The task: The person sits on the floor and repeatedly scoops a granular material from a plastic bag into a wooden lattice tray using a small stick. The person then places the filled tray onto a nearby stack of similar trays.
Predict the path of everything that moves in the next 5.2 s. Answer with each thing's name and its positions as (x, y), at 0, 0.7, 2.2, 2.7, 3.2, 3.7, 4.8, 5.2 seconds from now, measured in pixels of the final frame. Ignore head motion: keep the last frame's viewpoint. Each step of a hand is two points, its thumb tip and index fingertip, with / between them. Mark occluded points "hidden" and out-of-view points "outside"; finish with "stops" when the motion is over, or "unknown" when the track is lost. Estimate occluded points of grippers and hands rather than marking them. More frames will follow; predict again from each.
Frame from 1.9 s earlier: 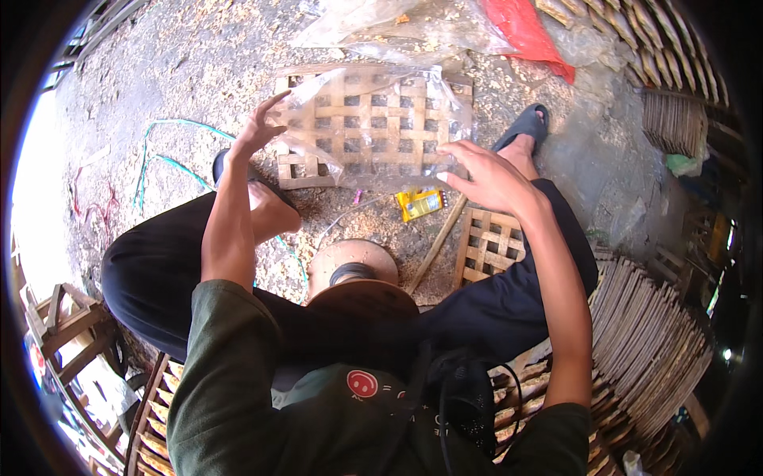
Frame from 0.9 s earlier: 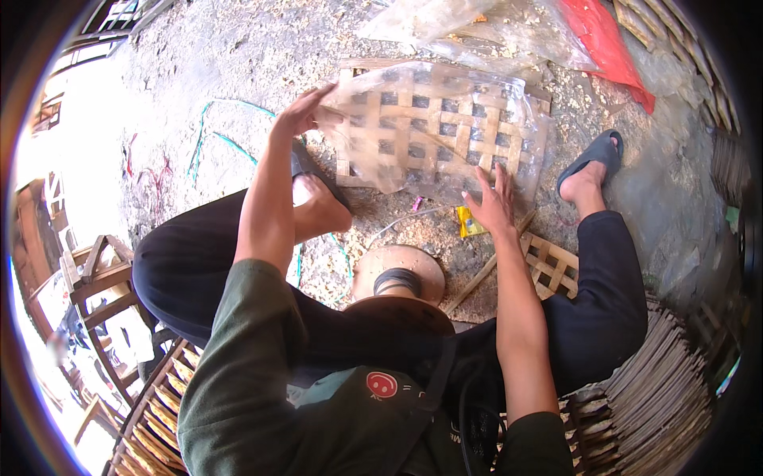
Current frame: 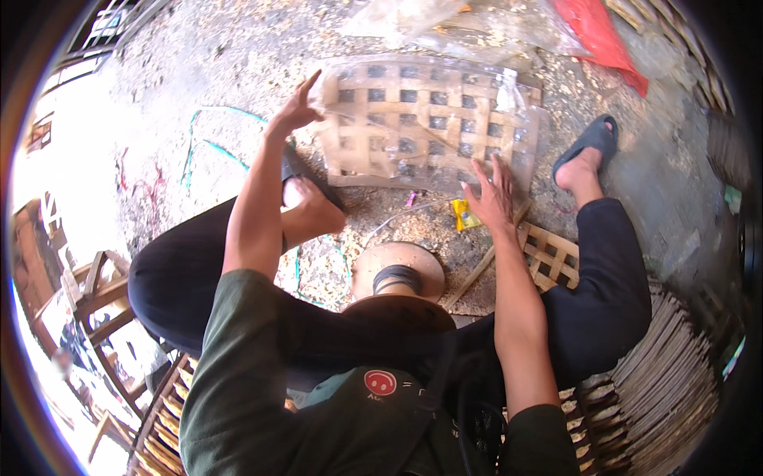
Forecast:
woven bamboo lattice tray: (432, 125) (432, 125) (434, 114) (433, 112) (440, 114) (395, 101) (658, 361) (614, 356)
clear plastic sheet: (429, 123) (423, 123) (434, 129) (432, 123) (437, 122) (405, 107) (660, 349) (613, 338)
woven bamboo lattice tray: (548, 259) (548, 259) (548, 259) (548, 259) (548, 259) (548, 259) (546, 297) (512, 298)
left hand: (319, 115)/(321, 70) (360, 158)/(349, 135) (345, 164)/(356, 172) (347, 162)/(347, 163) (345, 158)/(339, 150) (248, 163)/(261, 159) (698, 297)/(701, 283) (651, 314)/(653, 308)
right hand: (468, 185)/(478, 160) (505, 113)/(526, 101) (564, 204)/(572, 173) (554, 199)/(562, 169) (566, 195)/(578, 168) (617, 205)/(630, 187) (568, 361)/(579, 365) (526, 364)/(538, 367)

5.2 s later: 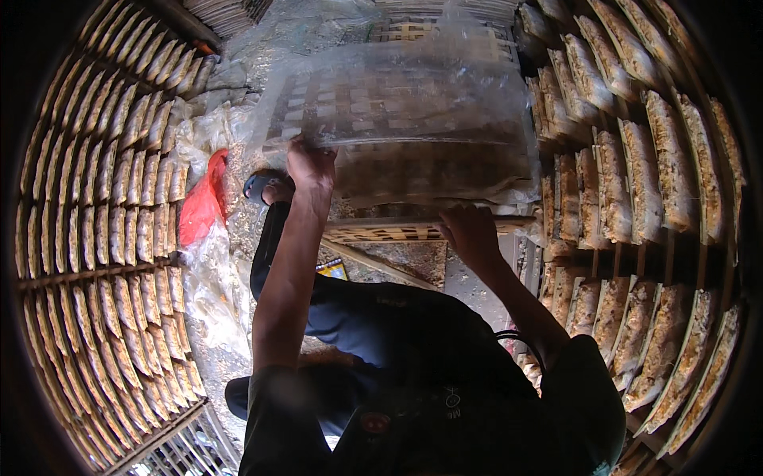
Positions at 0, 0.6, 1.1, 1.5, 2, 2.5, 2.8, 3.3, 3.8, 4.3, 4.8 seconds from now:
woven bamboo lattice tray: (399, 101) (414, 109) (441, 112) (435, 125) (422, 148) stops
clear plastic sheet: (396, 105) (410, 110) (436, 111) (431, 126) stops
woven bamboo lattice tray: (417, 228) (419, 234) (412, 237) (415, 238) (398, 231) (376, 222) (182, 282) (246, 317) (301, 318) (301, 310) (298, 313)
left hand: (300, 130)/(307, 116) (319, 132)/(326, 119) (356, 142)/(363, 130) (363, 150)/(384, 148) (194, 266)/(219, 246) (252, 376)/(249, 379) (221, 376)/(221, 380) (212, 397)/(220, 405) (241, 414)/(245, 418) (238, 402)/(238, 402) (227, 387)/(226, 386)
right hand: (441, 227)/(444, 208) (441, 236)/(444, 219) (442, 241)/(444, 224) (446, 241)/(447, 224) (437, 237)/(437, 216) (426, 211)/(441, 192) (184, 318)/(163, 239) (234, 328)/(224, 336) (326, 313)/(307, 323) (329, 305)/(310, 316) (313, 310)/(307, 303)

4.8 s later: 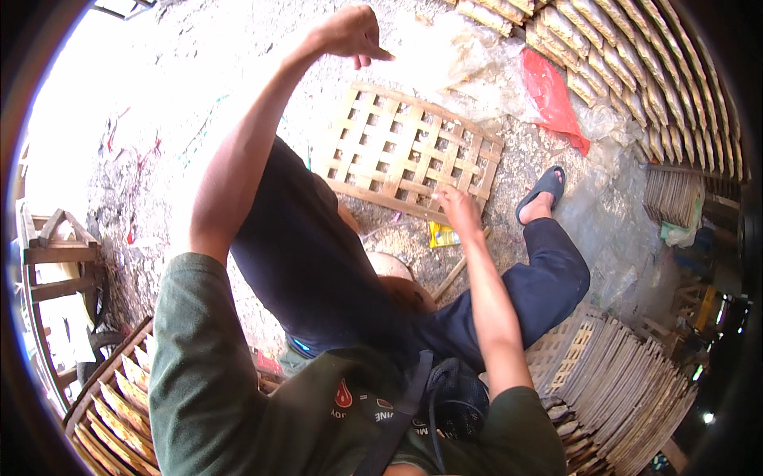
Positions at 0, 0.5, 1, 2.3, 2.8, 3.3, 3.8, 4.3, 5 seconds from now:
stained yellowish plastic sheet: hidden (455, 51) (455, 51) (436, 59) (481, 48) (438, 78) (404, 79) (418, 65) (401, 34)
left hand: (391, 58)/(378, 44) (477, 84)/(480, 108) (478, 112)/(474, 132) (404, 69)/(398, 73) outside (371, 47)/(361, 37) (333, 84)/(313, 89) (351, 6)/(342, 10) outside
right hand: (435, 202)/(441, 192) (476, 134)/(489, 102) (617, 144)/(585, 107) (642, 174)/(632, 151) (627, 156)/(612, 140) (607, 136)/(594, 128) (617, 157)/(608, 152) (618, 153)/(610, 149) (614, 144)/(603, 135)

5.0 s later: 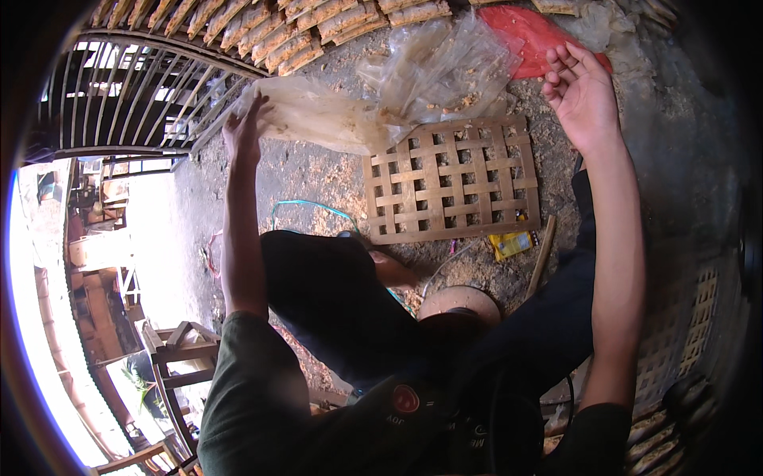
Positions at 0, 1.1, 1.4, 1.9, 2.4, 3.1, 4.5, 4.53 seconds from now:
stained yellowish plastic sheet: (324, 115) (402, 118) (409, 102) (409, 114) (423, 173) (394, 192) (403, 188) (403, 188)
left hand: (261, 96)/(260, 96) (337, 77)/(325, 70) (317, 70)/(301, 62) (343, 80)/(327, 78) (332, 165)/(374, 174) (325, 148)/(345, 146) (317, 151)/(339, 151) (317, 149)/(338, 149)
right hand: (572, 49)/(557, 50) (462, 92)/(471, 87) (485, 67)/(484, 53) (465, 96)/(467, 86) (410, 231)/(404, 217) (415, 230)/(413, 215) (461, 151)/(446, 106) (458, 147)/(441, 101)

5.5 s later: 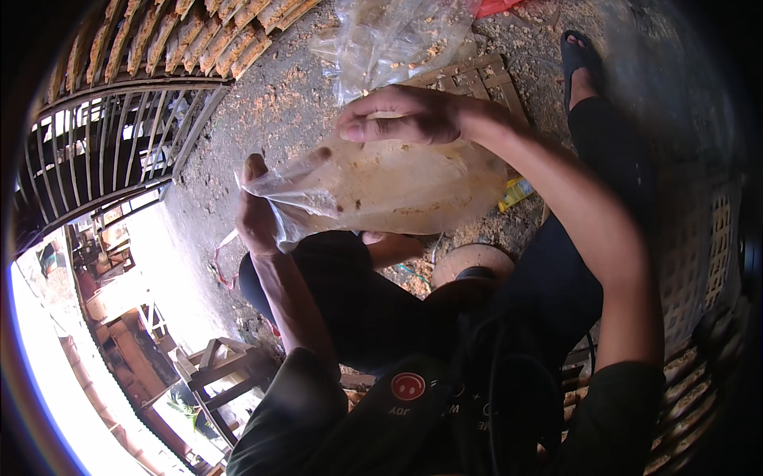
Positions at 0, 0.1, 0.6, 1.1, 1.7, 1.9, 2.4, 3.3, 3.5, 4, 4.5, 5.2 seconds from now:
stained yellowish plastic sheet: (387, 184) (382, 183) (367, 157) (364, 141) (381, 117) (361, 128) (347, 176) (355, 156) (369, 129) (373, 98) (390, 89) (310, 151)
left hand: (241, 171)/(295, 146) (230, 175)/(277, 146) (244, 165)/(274, 154) (251, 158)/(269, 142) (253, 144)/(281, 114) (238, 149)/(265, 118) (255, 148)/(283, 122) (306, 170)/(323, 154) (330, 183)/(327, 175) (267, 161)/(278, 136) (286, 141)/(322, 102) (240, 162)/(275, 116)
right hand: (358, 140)/(343, 130) (365, 142)/(363, 131) (377, 80)/(380, 76) (380, 38)/(380, 38) (374, 189)/(343, 131) (409, 103)/(428, 66) (351, 109)/(353, 105) (367, 44)/(369, 52) outside/(400, 2) outside outside outside/(456, 3)

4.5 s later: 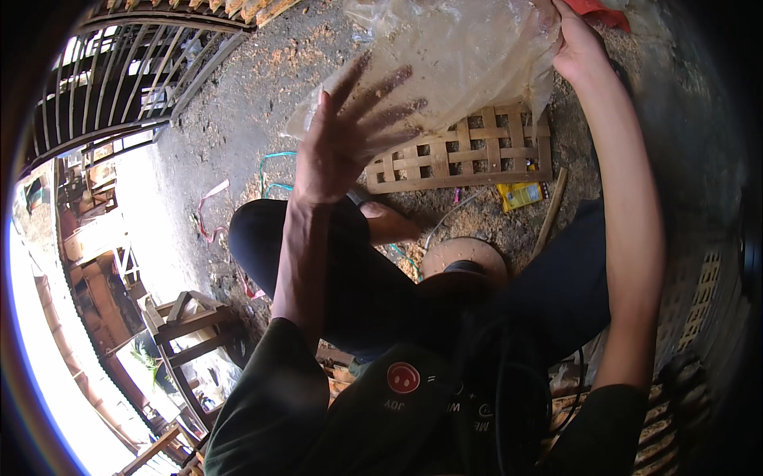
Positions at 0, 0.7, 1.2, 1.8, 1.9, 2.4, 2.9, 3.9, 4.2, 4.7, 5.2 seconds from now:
stained yellowish plastic sheet: (435, 65) (341, 108) (359, 88) (368, 128) (356, 133) (333, 126) (368, 114) (285, 119) (259, 68) (289, 89) (295, 106)
bamboo stick: (551, 212) (551, 212) (551, 212) (551, 212) (551, 212) hidden hidden (662, 170) (272, 112) (382, 116) (380, 140)
left hand: (321, 91)/(363, 60) (261, 105)/(309, 64) (278, 94)/(329, 56) (223, 120)/(242, 75) (215, 135)/(231, 87) (197, 142)/(233, 85) (231, 143)/(268, 81) (189, 130)/(218, 69) (186, 119)/(209, 53) (194, 117)/(210, 66) (185, 134)/(208, 85)
right hand: outside outside/(521, 3) (399, 110)/(401, 48) (509, 139)/(530, 138) (529, 161)/(543, 155) (597, 266)/(606, 262) (557, 268)/(563, 267) (630, 236)/(640, 197) (389, 164)/(385, 136) (437, 175)/(435, 159) (468, 169)/(462, 153)

